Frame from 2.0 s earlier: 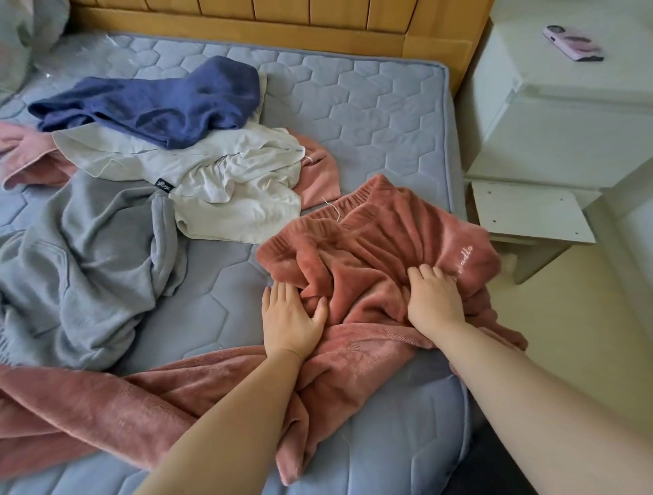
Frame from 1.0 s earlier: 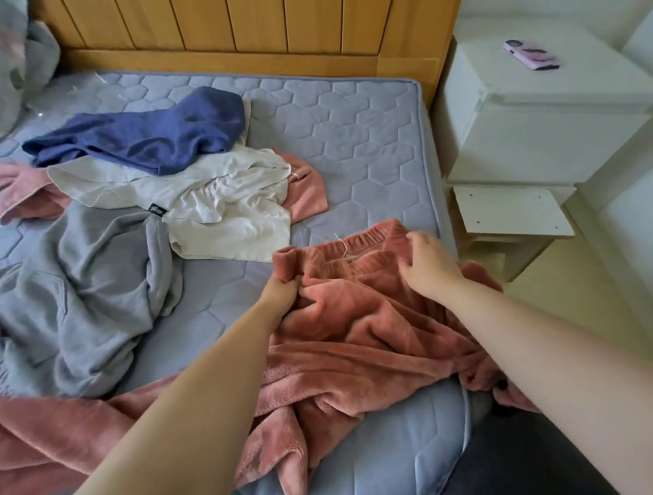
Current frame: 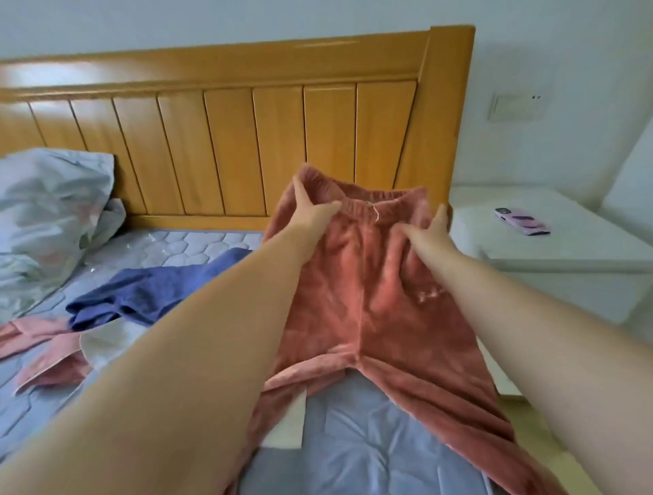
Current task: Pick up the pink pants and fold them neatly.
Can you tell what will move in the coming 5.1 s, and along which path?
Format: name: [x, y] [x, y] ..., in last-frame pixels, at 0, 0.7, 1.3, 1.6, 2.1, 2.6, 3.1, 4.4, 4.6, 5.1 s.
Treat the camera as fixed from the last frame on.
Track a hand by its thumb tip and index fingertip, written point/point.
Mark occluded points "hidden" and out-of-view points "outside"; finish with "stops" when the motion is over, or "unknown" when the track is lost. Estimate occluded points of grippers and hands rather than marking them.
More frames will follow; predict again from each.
pink fleece pants: [362, 327] [352, 346] [363, 359] [363, 356] [381, 386] [377, 392] [389, 427] [368, 403] [368, 398] [366, 375]
left hand: [340, 204]/[296, 177] [428, 480]/[404, 434] [426, 470]/[417, 442] [426, 465]/[419, 440] [361, 445]/[397, 450] outside/[432, 487] outside outside outside [395, 430]/[394, 442]
right hand: [400, 221]/[444, 204] [488, 480]/[504, 460] outside/[503, 494] outside/[505, 479] [523, 456]/[509, 466] outside outside outside outside outside

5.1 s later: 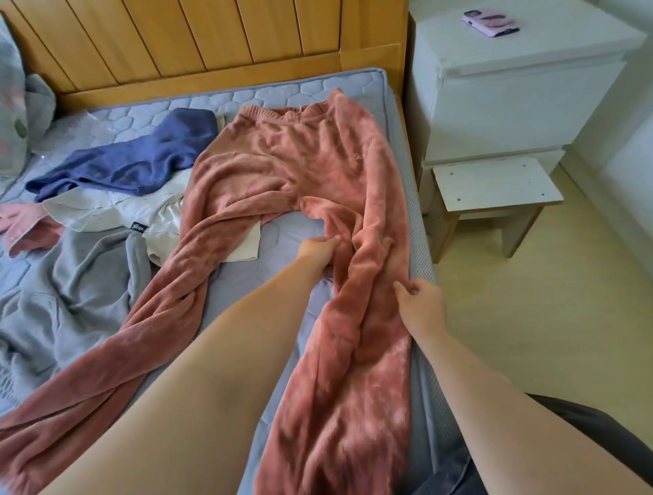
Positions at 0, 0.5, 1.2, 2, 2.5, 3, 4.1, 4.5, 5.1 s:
pink fleece pants: [304, 192] [297, 205] [283, 224] [272, 237] [272, 234] [260, 258] [262, 264] [253, 268] [264, 267]
left hand: [337, 237]/[339, 247] [320, 261]/[313, 264] [319, 371]/[319, 378] [129, 370]/[135, 348] [199, 367]/[181, 340] outside [171, 383]/[184, 395] [144, 448]/[174, 442] outside
right hand: [398, 281]/[401, 294] [395, 288]/[395, 295] [398, 335]/[419, 299] [291, 385]/[298, 337] [306, 377]/[318, 336] [312, 378]/[324, 338] [213, 349]/[212, 352] [209, 402]/[207, 415] [231, 434]/[238, 416]

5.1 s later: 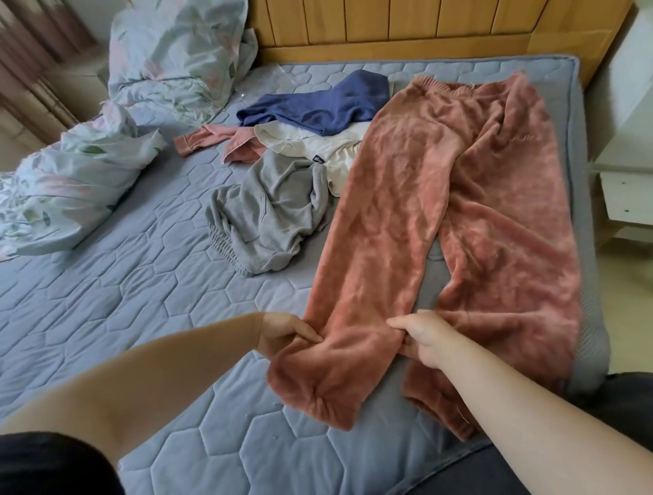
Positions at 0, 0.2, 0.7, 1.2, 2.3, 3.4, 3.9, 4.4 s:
pink fleece pants: [451, 204] [450, 206] [453, 199] [449, 190] [468, 173] [486, 206] [505, 237] [527, 251]
left hand: [323, 350]/[330, 364] [328, 337]/[283, 336] [430, 236]/[421, 214] [412, 227]/[403, 210] [415, 225]/[403, 212] [484, 321]/[479, 318] [456, 413]/[448, 401] [488, 478]/[488, 470]
right hand: [383, 326]/[385, 318] [401, 314]/[408, 297] [461, 283]/[464, 291] [464, 212]/[482, 201] [494, 225]/[496, 215] [522, 360]/[518, 329] [494, 461]/[506, 434] outside

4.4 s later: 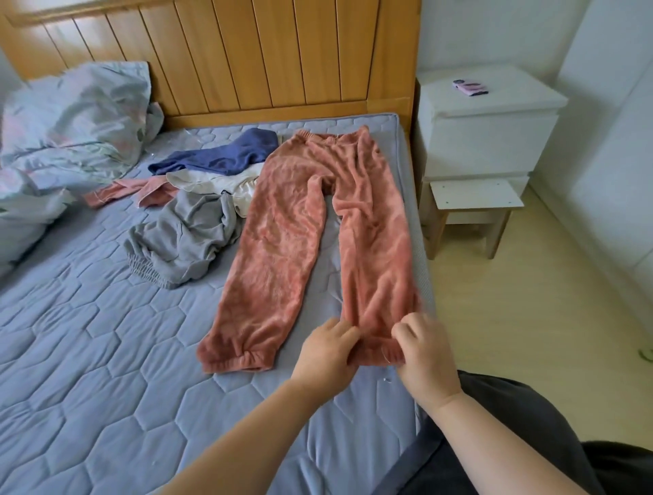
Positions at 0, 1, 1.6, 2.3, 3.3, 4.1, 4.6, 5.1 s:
pink fleece pants: [342, 204] [328, 218] [328, 228] [333, 227] [330, 233] stops
left hand: [355, 353]/[355, 348] [268, 369]/[287, 341] [270, 398]/[264, 400] [338, 376]/[341, 387] [338, 348]/[340, 341] [332, 402]/[340, 397] [342, 329]/[330, 340] [316, 333]/[323, 343]
right hand: [413, 356]/[398, 346] [364, 375]/[354, 347] [358, 389]/[357, 369] [415, 345]/[419, 354] [414, 363]/[413, 356] [392, 394]/[402, 386] [387, 338]/[401, 333] [417, 352]/[418, 366]

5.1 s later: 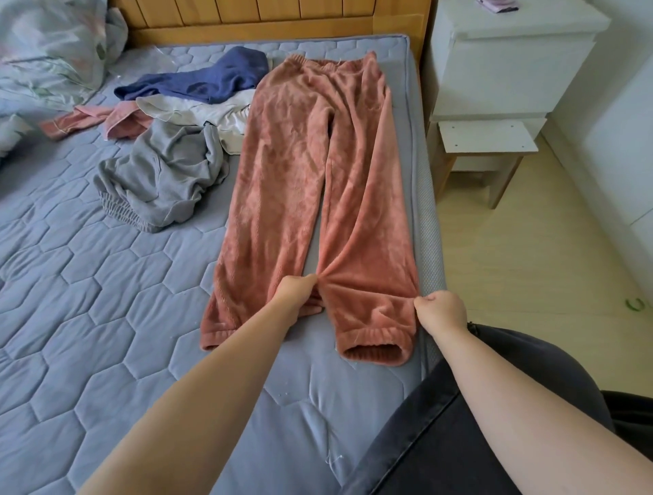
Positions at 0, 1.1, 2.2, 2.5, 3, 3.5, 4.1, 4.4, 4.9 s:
pink fleece pants: [332, 168] [337, 164] [314, 142] [313, 147] [317, 121] [321, 115] [333, 136] [333, 134] [335, 141]
left hand: [316, 280]/[324, 291] [354, 198]/[352, 178] [345, 161]/[333, 152] [347, 160]/[335, 158] [363, 103]/[348, 94] [395, 85]/[378, 87] [412, 103]/[400, 104] [400, 127]/[400, 129] [402, 210]/[408, 223]
right hand: [423, 300]/[424, 314] [384, 230]/[384, 214] [362, 134]/[356, 123] [382, 127]/[380, 117] [357, 75]/[355, 69] [371, 69]/[372, 69] [383, 59]/[388, 71] [388, 90]/[397, 107] [389, 146]/[396, 163]

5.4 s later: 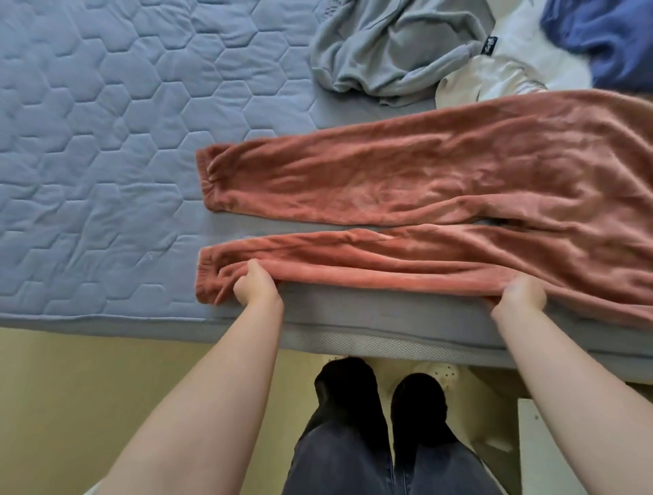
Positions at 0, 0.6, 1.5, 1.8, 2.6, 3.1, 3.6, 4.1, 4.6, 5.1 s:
pink fleece pants: [469, 209] [425, 164] [488, 173] [514, 164] [541, 178] [540, 222] [518, 199] [500, 199] [475, 199] [490, 208]
left hand: [254, 264]/[256, 273] [273, 140]/[256, 133] [564, 171]/[555, 183] [583, 136]/[578, 133] [630, 191]/[640, 156] [646, 263]/[646, 234] [590, 164]/[604, 199] outside [498, 233]/[499, 224] [360, 224]/[357, 198]
right hand: [512, 278]/[509, 277] [482, 117]/[482, 130] outside outside outside outside [597, 263]/[600, 235] outside [567, 242]/[573, 206] [437, 225]/[445, 191]

